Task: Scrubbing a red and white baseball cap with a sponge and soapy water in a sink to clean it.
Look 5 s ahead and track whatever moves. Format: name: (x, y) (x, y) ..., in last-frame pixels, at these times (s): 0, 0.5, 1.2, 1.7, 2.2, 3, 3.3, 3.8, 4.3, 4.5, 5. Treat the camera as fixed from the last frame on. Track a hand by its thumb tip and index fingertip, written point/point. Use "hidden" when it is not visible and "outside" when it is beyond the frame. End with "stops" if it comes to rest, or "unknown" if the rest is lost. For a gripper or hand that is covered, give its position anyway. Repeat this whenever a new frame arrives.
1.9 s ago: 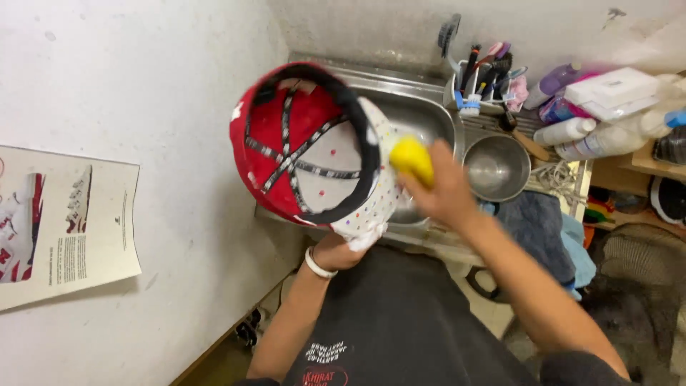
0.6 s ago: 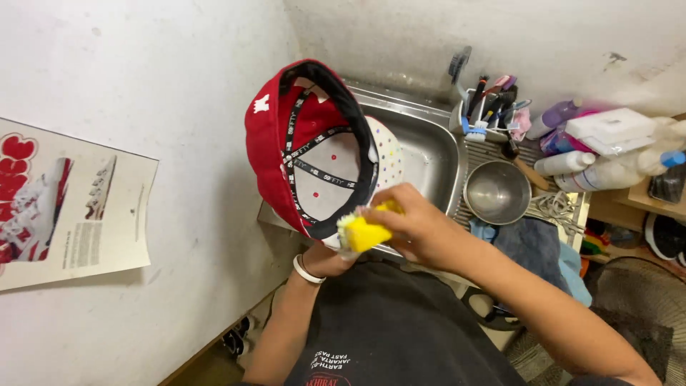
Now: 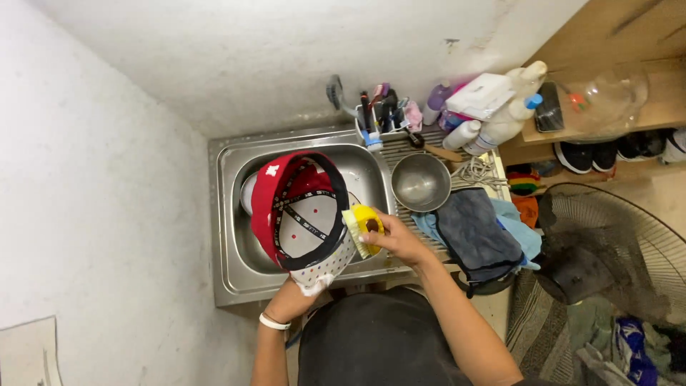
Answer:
red and white baseball cap: (305, 218) (314, 217) (303, 248) (261, 246) (284, 200) (321, 201) (320, 204) (312, 200) (305, 204) (314, 218) (330, 218)
yellow scrub brush: (364, 228) (376, 233) (345, 222) (261, 196) (315, 213) (350, 198) (342, 200) (333, 209) (321, 219) (331, 218) (324, 243)
left hand: (329, 280)/(326, 253) (288, 220)/(285, 208) (287, 254)/(277, 229) (257, 249)/(251, 230) (304, 215)/(293, 192) (333, 216)/(335, 194) (322, 214)/(322, 196) (316, 219)/(316, 191) (307, 221)/(307, 196) (310, 215)/(306, 206) (317, 218)/(319, 216)
right hand: (360, 239)/(352, 214) (370, 251)/(370, 231) (337, 225)/(340, 223) (268, 201)/(264, 190) (306, 215)/(323, 204) (351, 195)/(357, 201) (342, 195)/(348, 201) (330, 204)/(338, 211) (317, 207)/(323, 216) (328, 205)/(328, 216) (318, 244)/(330, 238)

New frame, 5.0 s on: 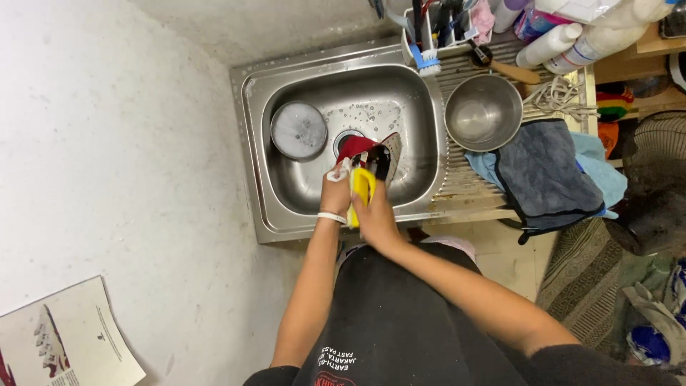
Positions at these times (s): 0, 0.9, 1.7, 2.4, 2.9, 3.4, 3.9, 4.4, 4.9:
red and white baseball cap: (368, 163) (350, 169) (361, 173) (333, 207) (351, 207) (327, 203) (328, 189) (339, 198) (343, 200)
yellow scrub brush: (361, 193) (362, 159) (349, 173) (350, 182) (345, 136) (289, 132) (343, 181) (349, 195) (350, 175)
left hand: (353, 164)/(355, 160) (343, 161)/(347, 153) (340, 164)/(342, 158) (318, 189)/(306, 157) (319, 185)/(327, 178) (314, 199)/(308, 175) (327, 192)/(321, 166) (329, 195)/(331, 176) (331, 189)/(335, 165)
right hand: (355, 194)/(368, 187) (363, 152)/(364, 157) (345, 166)/(351, 173) (350, 194)/(351, 179) (340, 138)/(343, 142) (296, 139)/(293, 126) (342, 193)/(341, 175) (364, 198)/(344, 187) (360, 173)/(340, 178)

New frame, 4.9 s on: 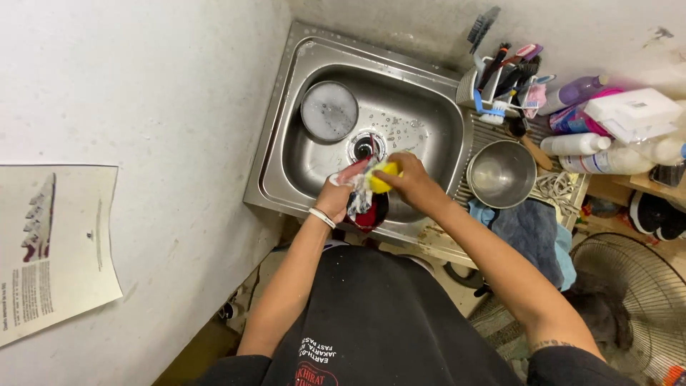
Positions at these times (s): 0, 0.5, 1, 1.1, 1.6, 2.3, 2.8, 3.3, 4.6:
red and white baseball cap: (367, 196) (363, 198) (364, 202) (367, 176) (361, 192) (360, 182) (332, 212) (354, 236) (420, 106)
yellow scrub brush: (383, 177) (378, 179) (376, 181) (359, 202) (416, 158) (357, 205) (393, 165) (330, 118) (398, 150)
left hand: (360, 182)/(374, 161) (359, 168)/(366, 157) (348, 154)/(367, 158) (342, 152)/(364, 160) (355, 182)/(359, 172) (345, 198)/(361, 180) (300, 198)/(294, 211) (334, 204)/(335, 200) (375, 131)/(375, 113)
right hand: (392, 179)/(374, 175) (364, 215)/(357, 200) (380, 192)/(370, 179) (362, 215)/(339, 213) (405, 166)/(408, 144) (347, 229)/(347, 208) (388, 153)/(393, 155) (332, 128)/(338, 116) (393, 148)/(403, 150)

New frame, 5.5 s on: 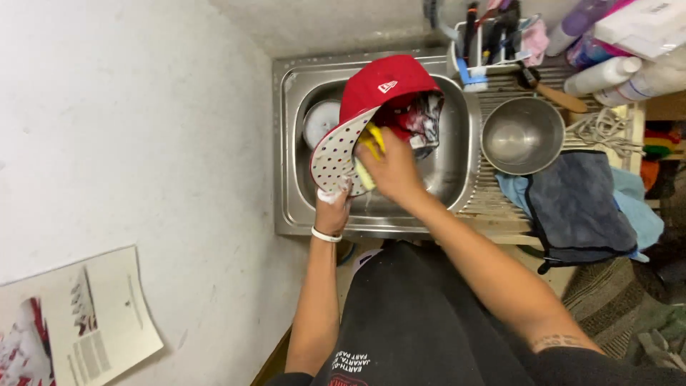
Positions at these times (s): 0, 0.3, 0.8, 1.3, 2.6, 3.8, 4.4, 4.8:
red and white baseball cap: (375, 118) (370, 115) (315, 137) (316, 165) (319, 153) (331, 170) (335, 183) (335, 161)
yellow scrub brush: (369, 152) (364, 152) (376, 172) (348, 194) (337, 161) (378, 204) (325, 132) (375, 146)
left hand: (352, 192)/(351, 178) (362, 193)/(355, 177) (306, 193)/(305, 174) (309, 220)/(306, 202) (340, 197)/(341, 196) (278, 186)/(294, 183) (290, 185)/(290, 180) (298, 172)/(304, 173)
right hand: (358, 148)/(371, 148) (355, 156)/(371, 153) (371, 176)/(377, 172) (351, 207)/(350, 190) (339, 170)/(350, 161) (373, 207)/(376, 202) (330, 138)/(325, 124) (379, 163)/(377, 137)

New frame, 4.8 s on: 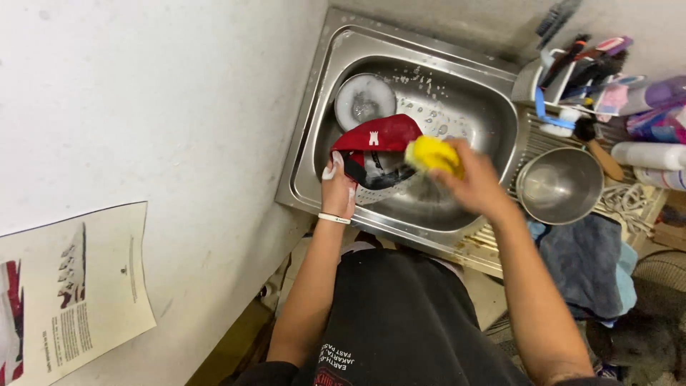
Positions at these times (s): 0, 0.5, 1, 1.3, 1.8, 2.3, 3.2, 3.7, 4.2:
red and white baseball cap: (376, 153) (419, 157) (429, 164) (436, 160) (432, 163) (441, 169) (406, 178) (426, 161) (430, 151)
yellow scrub brush: (433, 157) (404, 184) (402, 188) (401, 191) (408, 193) (419, 194) (445, 174) (413, 200) (422, 196)
left hand: (335, 154)/(335, 154) (384, 177)/(394, 165) (381, 179)/(398, 171) (387, 176)/(404, 172) (378, 173)/(397, 172) (385, 177)/(397, 175) (377, 168)/(389, 161) (379, 167)/(402, 159) (373, 163)/(405, 153)
right hand: (431, 177)/(439, 148) (399, 193)/(408, 175) (396, 201)/(403, 181) (399, 205)/(404, 183) (407, 207)/(413, 185) (418, 208)/(424, 187) (440, 183)/(451, 166) (409, 209)/(418, 194) (418, 209)/(428, 193)

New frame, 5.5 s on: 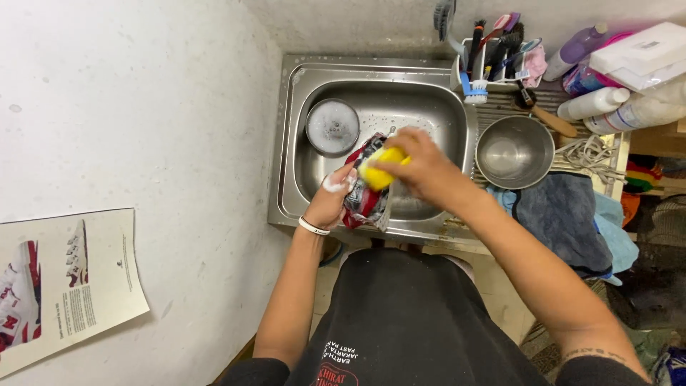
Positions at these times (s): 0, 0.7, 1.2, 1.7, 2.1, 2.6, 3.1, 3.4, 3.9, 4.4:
red and white baseball cap: (368, 187) (344, 175) (348, 168) (338, 169) (337, 193) (371, 192) (381, 196) (367, 168) (364, 172) (376, 181)
yellow scrub brush: (383, 168) (347, 194) (345, 207) (403, 160) (375, 179) (397, 175) (407, 178) (425, 187) (413, 209) (404, 227)
left hand: (348, 173)/(357, 164) (337, 167)/(348, 156) (336, 168)/(347, 156) (310, 172)/(319, 164) (320, 177)/(304, 159) (332, 185)/(332, 167) (349, 183)/(353, 183) (334, 191)/(341, 178) (327, 180)/(337, 171) (352, 197)/(357, 182)
right hand: (394, 170)/(374, 163) (337, 206)/(339, 181) (364, 207)/(327, 223) (396, 183)/(396, 158) (371, 185)/(367, 180) (386, 181)/(399, 175) (398, 187)/(407, 174) (414, 199)/(415, 182) (398, 218)/(413, 204) (396, 233)/(405, 216)

